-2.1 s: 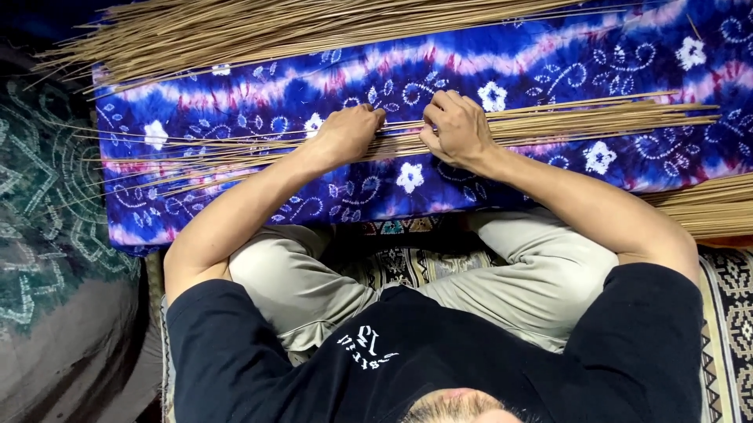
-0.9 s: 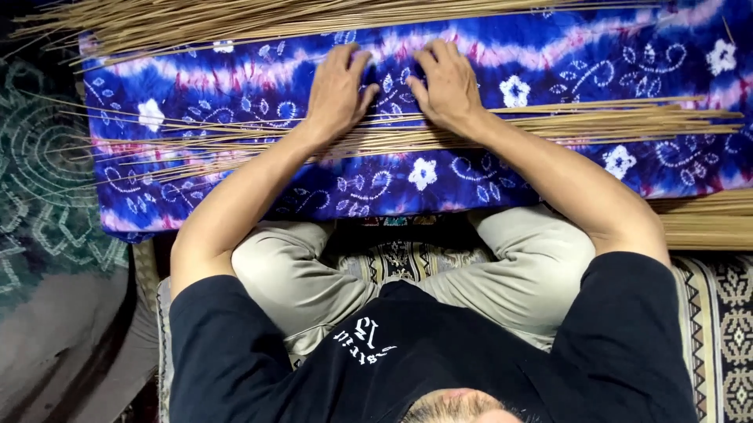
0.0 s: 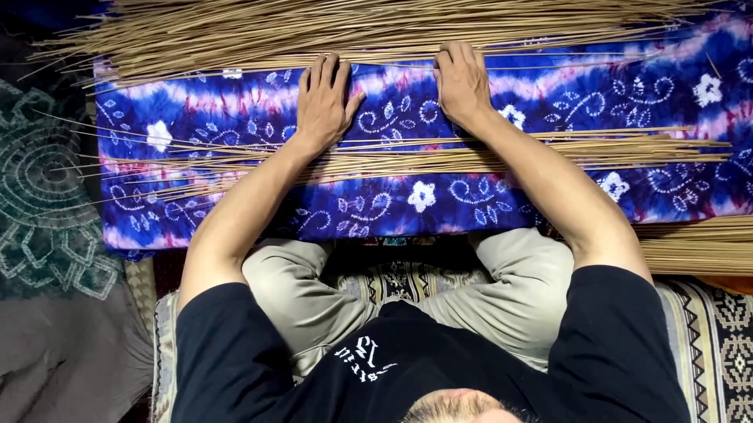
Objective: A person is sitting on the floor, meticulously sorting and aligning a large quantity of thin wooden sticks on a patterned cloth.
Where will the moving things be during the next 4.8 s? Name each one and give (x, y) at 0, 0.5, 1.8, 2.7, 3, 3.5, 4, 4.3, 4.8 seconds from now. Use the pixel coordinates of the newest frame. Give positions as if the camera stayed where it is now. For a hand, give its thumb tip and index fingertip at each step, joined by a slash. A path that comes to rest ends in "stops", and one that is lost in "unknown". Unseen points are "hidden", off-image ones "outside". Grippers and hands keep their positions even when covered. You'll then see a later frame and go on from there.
thin wooden stick: (394, 65) (397, 69) (387, 45) (413, 66) (416, 66) (428, 63) (340, 59) (348, 80) (407, 122)
left hand: (364, 91)/(345, 60) (363, 91)/(345, 59) (305, 62)/(305, 55) (386, 87)/(397, 54) (382, 91)/(396, 72) (414, 108)/(423, 93) (411, 135)/(418, 131) (381, 93)/(397, 63) (392, 124)/(400, 116)
right hand: (436, 67)/(437, 63) (445, 65)/(441, 69) (482, 12)/(479, 13) (433, 65)/(449, 31) (466, 40)/(481, 11) (406, 92)/(398, 73) (426, 96)/(405, 89) (450, 103)/(435, 102) (427, 127)/(425, 118)

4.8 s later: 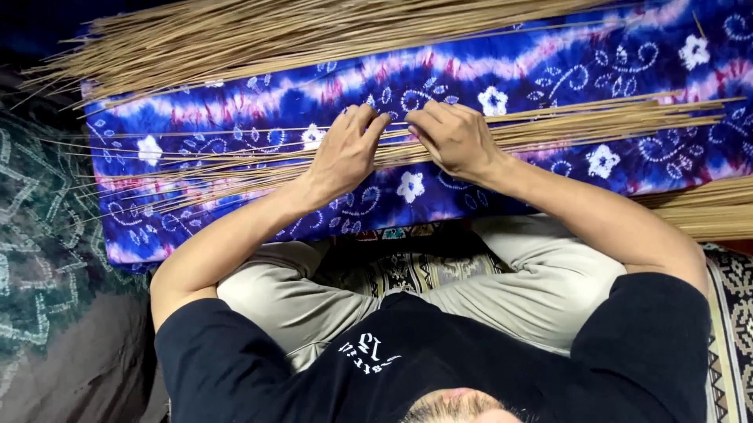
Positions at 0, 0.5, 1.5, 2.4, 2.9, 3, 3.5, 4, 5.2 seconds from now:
thin wooden stick: (394, 123) (405, 138) hidden hidden hidden hidden hidden hidden hidden
thin wooden stick: hidden hidden (381, 53) (381, 57) (346, 39) (341, 34) (377, 74) (382, 91) (383, 77)
left hand: (380, 127)/(387, 118) (371, 151)/(375, 154) (341, 94)/(319, 64) (324, 85)/(317, 78) (302, 62)/(302, 54) (305, 53)/(309, 43) (354, 101)/(362, 65) (359, 126)/(371, 109) (380, 137)/(386, 129)
right hand: (413, 126)/(411, 118) (453, 149)/(452, 146) (444, 60)/(442, 38) (456, 46)/(451, 43) (429, 0)/outside (409, 8)/outside (407, 77)/(430, 21) (359, 136)/(359, 87) (367, 107)/(356, 84)

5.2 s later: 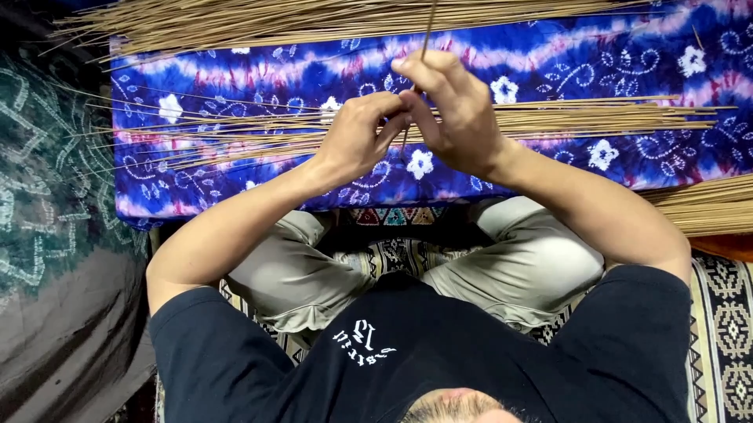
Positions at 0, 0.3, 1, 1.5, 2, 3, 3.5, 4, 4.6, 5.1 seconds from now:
thin wooden stick: (421, 59) (416, 66) (381, 67) (409, 90) (411, 104) (420, 103) hidden hidden hidden hidden
thin wooden stick: hidden hidden hidden hidden hidden hidden hidden hidden (385, 35) (380, 50)
left hand: (407, 121)/(414, 114) (404, 120)/(408, 110) (378, 67)/(384, 42) (394, 92)/(398, 85) (386, 102)/(388, 97) (385, 112)/(386, 100) (360, 74)/(343, 40) (356, 73)/(338, 39) (356, 69)/(340, 36) (344, 50)/(337, 43)
right hand: (403, 87)/(397, 61) (405, 94)/(396, 77) (449, 80)/(439, 87) (424, 86)/(427, 83) (443, 95)/(453, 95) (462, 101)/(472, 103) (428, 67)/(437, 32) (415, 55)/(427, 26) (424, 45)/(429, 33) (429, 48)/(436, 45)

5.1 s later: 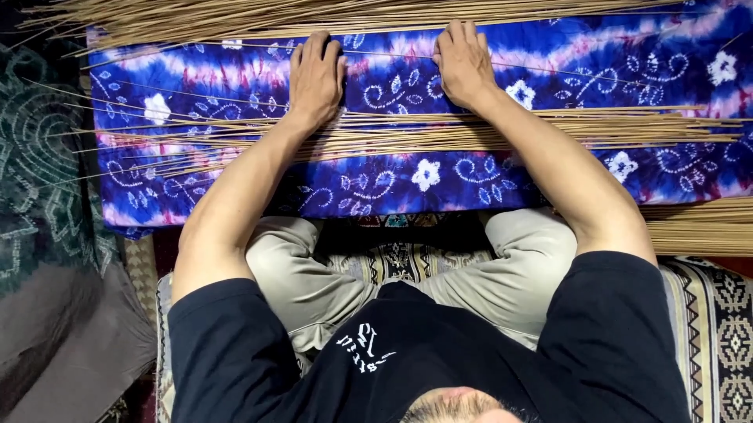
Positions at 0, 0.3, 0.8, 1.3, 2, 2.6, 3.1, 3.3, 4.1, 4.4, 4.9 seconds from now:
thin wooden stick: (382, 54) (381, 60) (382, 60) (379, 13) (421, 42) (431, 43) (436, 45) (437, 45) (388, 48) (391, 47) (401, 43)
left hand: (345, 55)/(337, 46) (335, 55)/(329, 53) (342, 54)/(343, 48) (324, 36)/(328, 27) (394, 72)/(403, 50) (413, 93)/(410, 66) (417, 110)/(424, 99) (416, 107)/(420, 94) (376, 54)/outside (380, 56)/(385, 32) (377, 53)/(387, 43)
right hand: (435, 51)/(442, 48) (451, 54)/(443, 56) (428, 73)/(436, 75) outside (446, 27)/outside (404, 75)/(399, 55) (414, 69)/(411, 47) (418, 68)/(411, 48) (408, 135)/(397, 133) (411, 136)/(401, 135) (421, 135)/(406, 131)

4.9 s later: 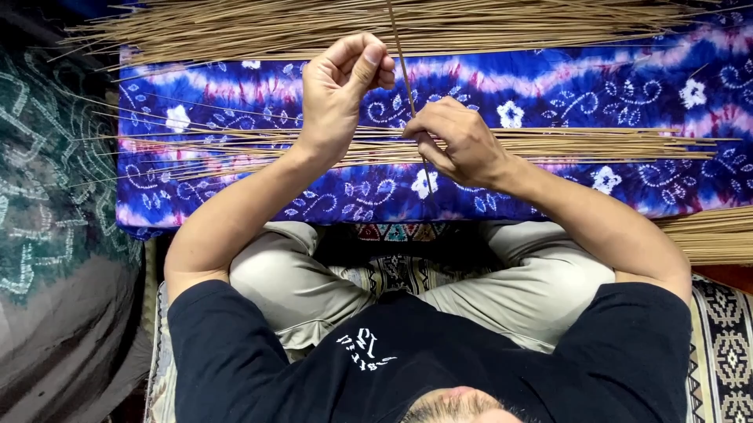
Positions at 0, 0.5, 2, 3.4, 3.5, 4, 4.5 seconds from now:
thin wooden stick: (401, 59) (422, 61) (357, 57) (382, 87) (387, 91) (405, 121) (411, 134)
left hand: (380, 58)/(389, 51) (383, 103)/(376, 111) (256, 3)/outside (347, 75)/(342, 65) (352, 81)/(348, 76) (377, 124)/(390, 114) (381, 136)/(387, 119)
right hand: (419, 139)/(405, 135) (428, 129)/(419, 127) (450, 142)/(448, 146) (479, 114)/(486, 122) (485, 108)/(485, 110) (473, 120)/(475, 120) (504, 135)/(499, 134)

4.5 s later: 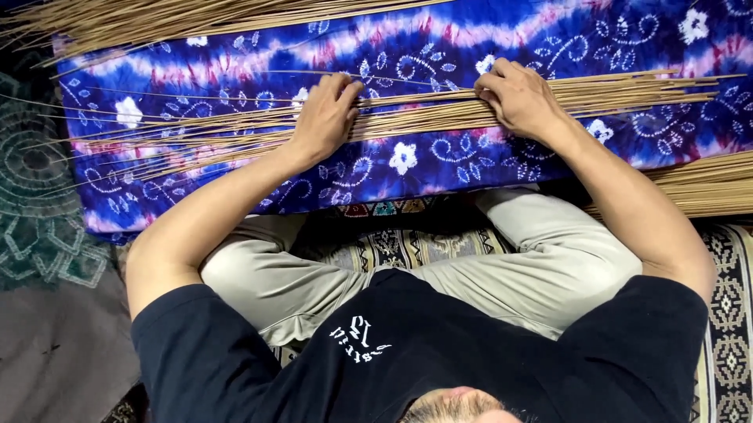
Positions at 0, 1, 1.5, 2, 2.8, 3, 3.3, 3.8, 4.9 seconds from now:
thin wooden stick: hidden hidden (357, 6) (358, 7) (364, 23) (366, 27) (367, 26) (366, 7) outside
left hand: (356, 103)/(360, 84) (305, 25)/(299, 16) (290, 26)/(294, 9) (295, 30)/(298, 13) (291, 30)/(295, 22) (293, 31)/(294, 27) (294, 30)/(294, 28) (285, 34)/(286, 19) (365, 23)/(373, 4)
right hand: (488, 89)/(483, 89) (433, 12)/outside (425, 9)/outside (427, 11)/outside (429, 17)/(434, 11) (429, 20)/(436, 15) (442, 17)/(444, 12) outside (377, 8)/outside

